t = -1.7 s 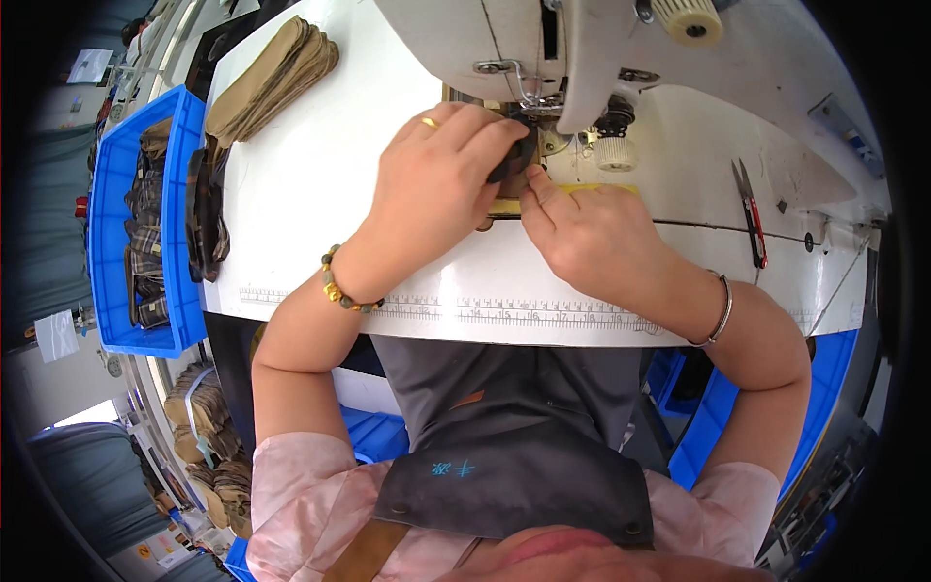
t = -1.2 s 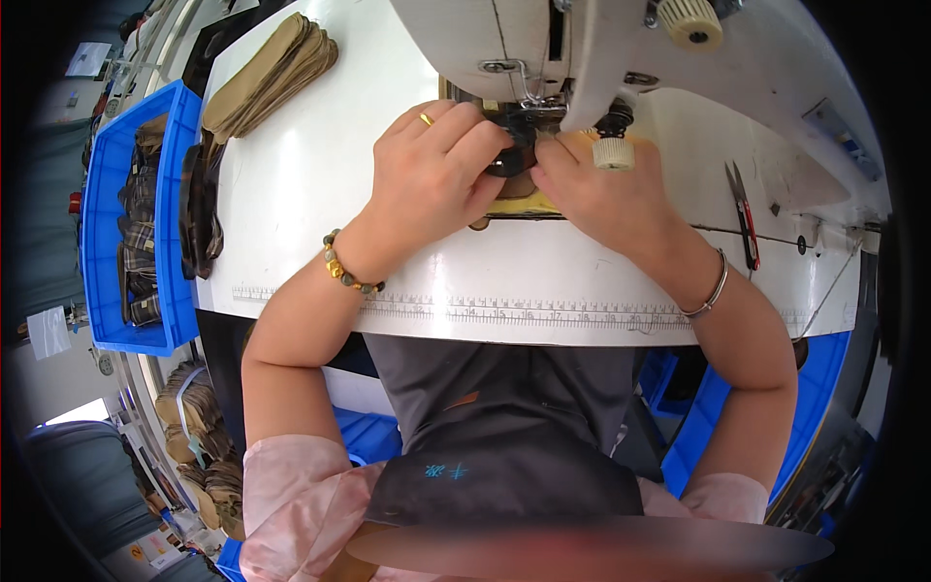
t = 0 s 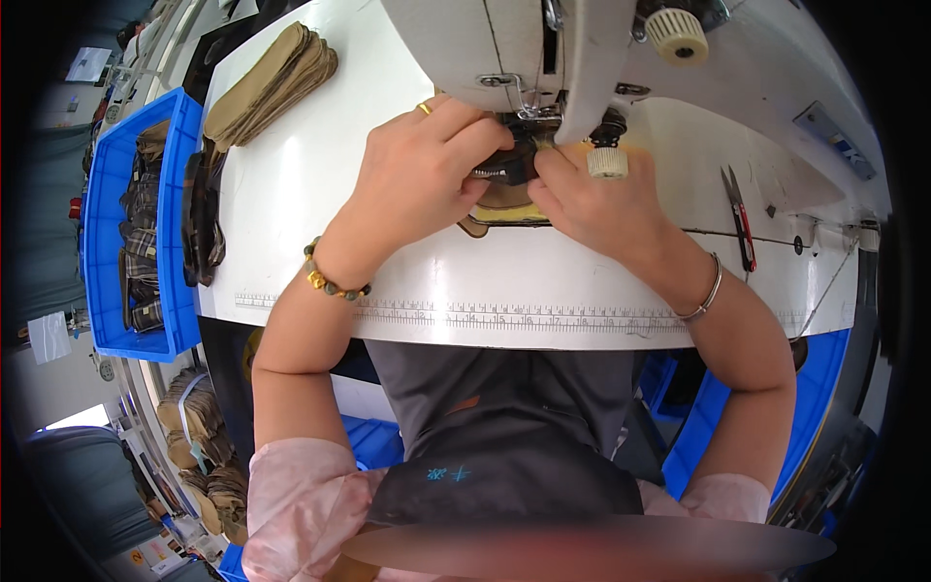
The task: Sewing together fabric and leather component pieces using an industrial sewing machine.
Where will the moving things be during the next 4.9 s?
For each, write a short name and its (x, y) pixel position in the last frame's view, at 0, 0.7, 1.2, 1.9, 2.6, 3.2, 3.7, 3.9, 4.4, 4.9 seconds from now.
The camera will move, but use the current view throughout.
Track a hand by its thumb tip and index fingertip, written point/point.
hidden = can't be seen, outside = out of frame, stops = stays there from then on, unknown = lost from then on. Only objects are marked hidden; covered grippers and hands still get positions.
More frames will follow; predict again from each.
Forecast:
plaid and tan zippered pouch piece: (495, 138) (494, 142) (495, 141) (490, 118) (491, 116) (490, 116) (484, 114) (484, 116) (488, 110) (480, 106)
left hand: (472, 171)/(495, 146) (508, 195)/(521, 176) (500, 196)/(520, 183) (496, 165)/(514, 156) (511, 149)/(515, 138) (510, 152)/(513, 142) (512, 153)/(514, 142) (514, 155)/(515, 142) (513, 155)/(517, 144) (511, 144)/(514, 133)
right hand: (542, 177)/(555, 182) (555, 220)/(560, 215) (551, 242)/(536, 214) (544, 210)/(533, 188) (545, 204)/(526, 174) (546, 209)/(526, 176) (551, 192)/(558, 191) (554, 190)/(549, 180) (568, 185)/(550, 167) (564, 180)/(540, 153)

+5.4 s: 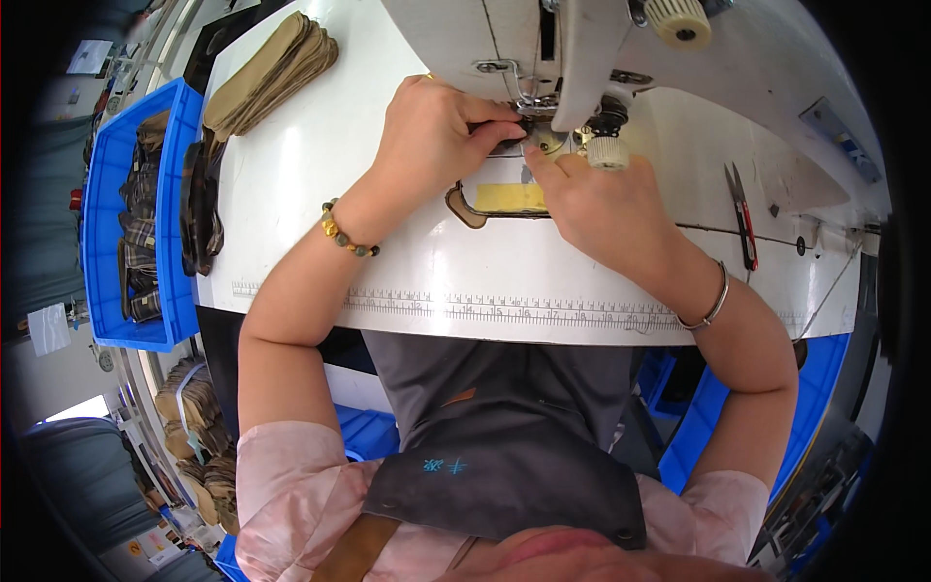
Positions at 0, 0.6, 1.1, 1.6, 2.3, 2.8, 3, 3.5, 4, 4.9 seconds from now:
plaid and tan zippered pouch piece: (471, 96) (459, 96) (448, 100) (442, 105) (439, 112) (439, 121) (434, 119) (433, 125) (430, 133) (440, 149)
left hand: (510, 126)/(510, 117) (509, 127)/(508, 117) (503, 129)/(499, 123) (505, 131)/(500, 115) (509, 130)/(492, 121) (499, 160)/(487, 131) (493, 167)/(510, 136) (485, 162)/(507, 142) (493, 160)/(513, 140) (450, 125)/(484, 124)
right hand: (559, 185)/(550, 171) (556, 186)/(553, 180) (555, 189)/(556, 187) (548, 179)/(536, 169) (551, 179)/(543, 169) (550, 173)/(553, 172) (553, 188)/(542, 171) (544, 194)/(516, 164) stops

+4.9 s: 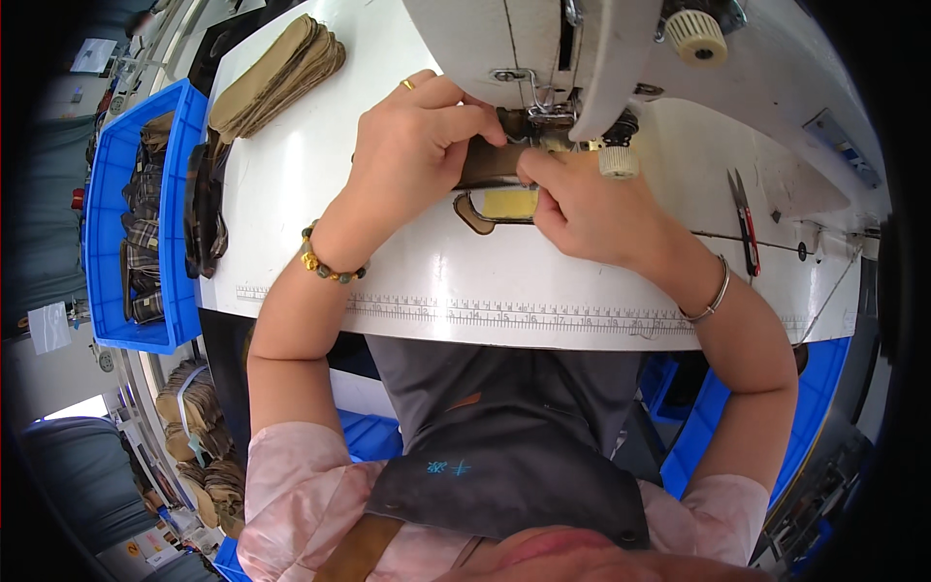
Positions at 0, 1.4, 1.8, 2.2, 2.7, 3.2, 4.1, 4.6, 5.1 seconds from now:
plaid and tan zippered pouch piece: (448, 154) (449, 160) (446, 161) (447, 165) (457, 165) (461, 172) (472, 193) (482, 207) (479, 202)
left hand: (459, 131)/(492, 130) (497, 175)/(516, 161) (501, 170)/(521, 158) (504, 163)/(522, 149) (491, 171)/(517, 158) (487, 162)/(522, 147) (498, 157)/(524, 136) (500, 165)/(521, 148) (495, 154)/(513, 135)
right hand: (549, 191)/(529, 167) (543, 208)/(539, 191) (551, 213)/(537, 187) (548, 197)/(539, 183) (550, 194)/(547, 186) (545, 191)/(546, 186) (559, 180)/(556, 172) (555, 186)/(560, 186) (552, 180)/(552, 177)

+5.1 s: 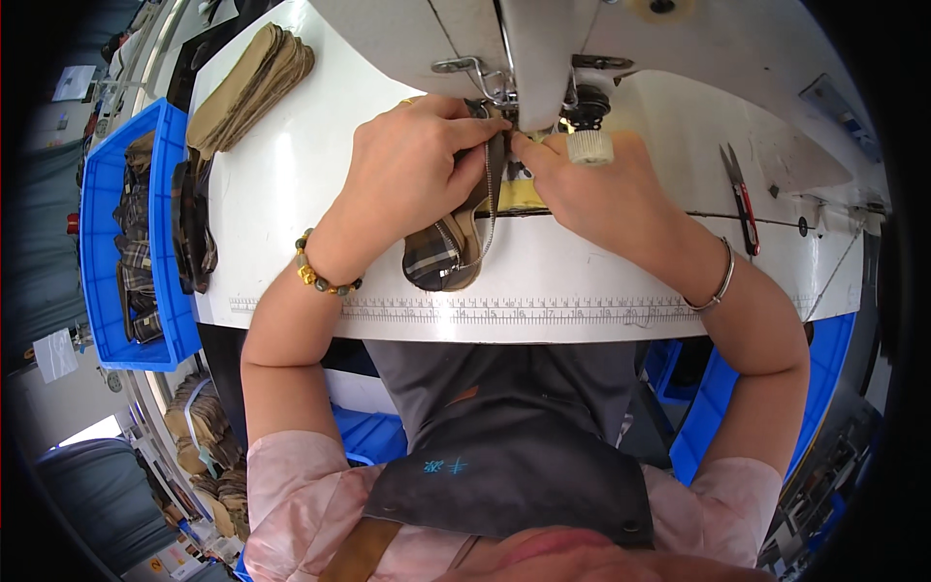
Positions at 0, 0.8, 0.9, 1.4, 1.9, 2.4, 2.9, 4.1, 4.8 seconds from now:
plaid and tan zippered pouch piece: (460, 196) (482, 207) (482, 205) (482, 200) (477, 197) (478, 200) (489, 191) (482, 160) (468, 141)
left hand: (471, 146)/(489, 124) (486, 172)/(502, 148) (486, 172)/(502, 148) (494, 167)/(512, 147) (480, 214)/(508, 187) (484, 224)/(506, 200) (494, 206)/(510, 187) (483, 177)/(504, 161) (468, 194)/(490, 155)
right hand: (534, 168)/(534, 164) (524, 226)/(541, 208) (525, 222)/(541, 207) (528, 214)/(539, 198) (533, 258)/(540, 245) (542, 257)/(533, 240) (547, 242)/(548, 234) (536, 213)/(543, 209) (538, 207)/(530, 186)

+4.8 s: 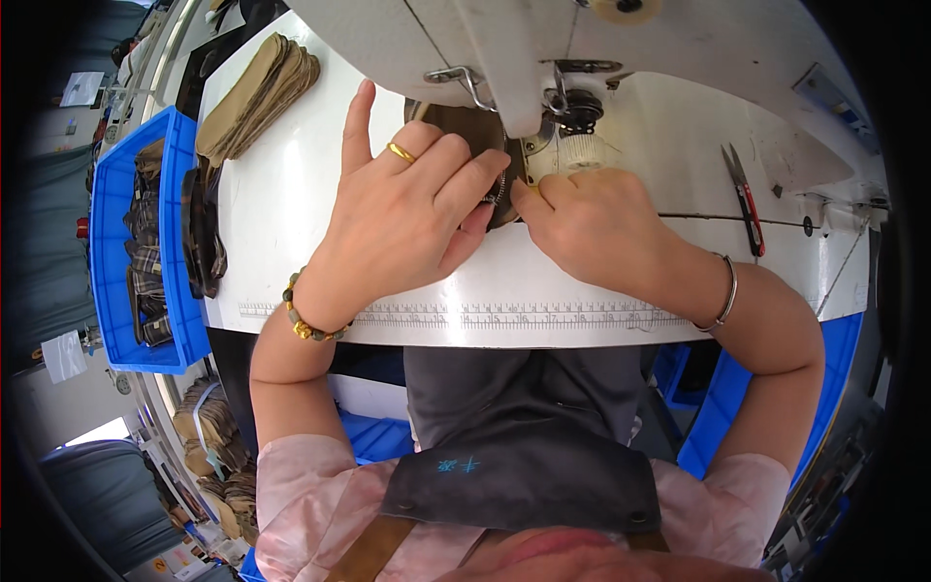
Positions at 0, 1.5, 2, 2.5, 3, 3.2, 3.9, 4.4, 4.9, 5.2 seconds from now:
plaid and tan zippered pouch piece: (470, 148) (468, 146) (474, 147) (465, 122) (468, 118) (470, 117) (458, 116) (462, 114) (461, 118) (460, 125)
left hand: (471, 202)/(491, 162) (478, 213)/(498, 202) (489, 207)/(504, 199) (481, 161)/(498, 151) (473, 161)/(500, 150) (474, 159)/(498, 146) (479, 143)/(477, 128) (494, 174)/(494, 150) (483, 175)/(488, 160) (482, 183)/(489, 165)
right hand: (540, 213)/(532, 193) (540, 255)/(531, 228) (540, 244)/(524, 216) (536, 206)/(513, 169) (543, 207)/(513, 162) (544, 208)/(515, 164) (532, 154)/(532, 157) (538, 168)/(530, 157) (549, 188)/(543, 181) (541, 206)/(535, 195)

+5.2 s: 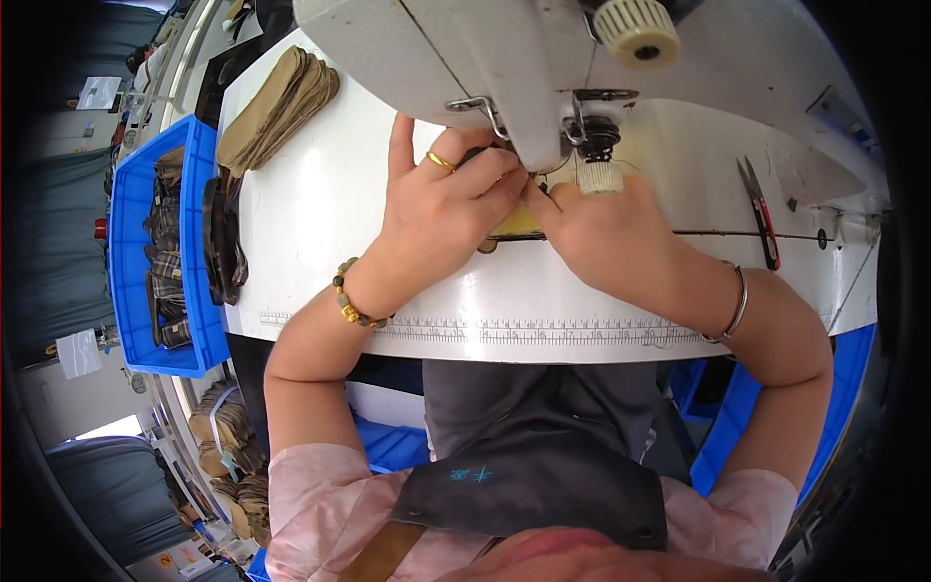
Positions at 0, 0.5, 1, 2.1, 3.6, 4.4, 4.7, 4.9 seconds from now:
plaid and tan zippered pouch piece: (480, 141) (482, 140) (479, 138) (492, 138) (449, 137) (443, 140) stops
left hand: (502, 198)/(509, 181) (513, 209)/(523, 186) (502, 206)/(530, 186) (492, 185)/(522, 162) (475, 174)/(500, 152) (499, 192)/(514, 165) (490, 187)/(508, 163) (482, 175)/(506, 157)
right hand: (559, 222)/(554, 211) (556, 235)/(557, 223) (552, 232)/(549, 210) (544, 215)/(541, 190) (563, 212)/(565, 207) stops

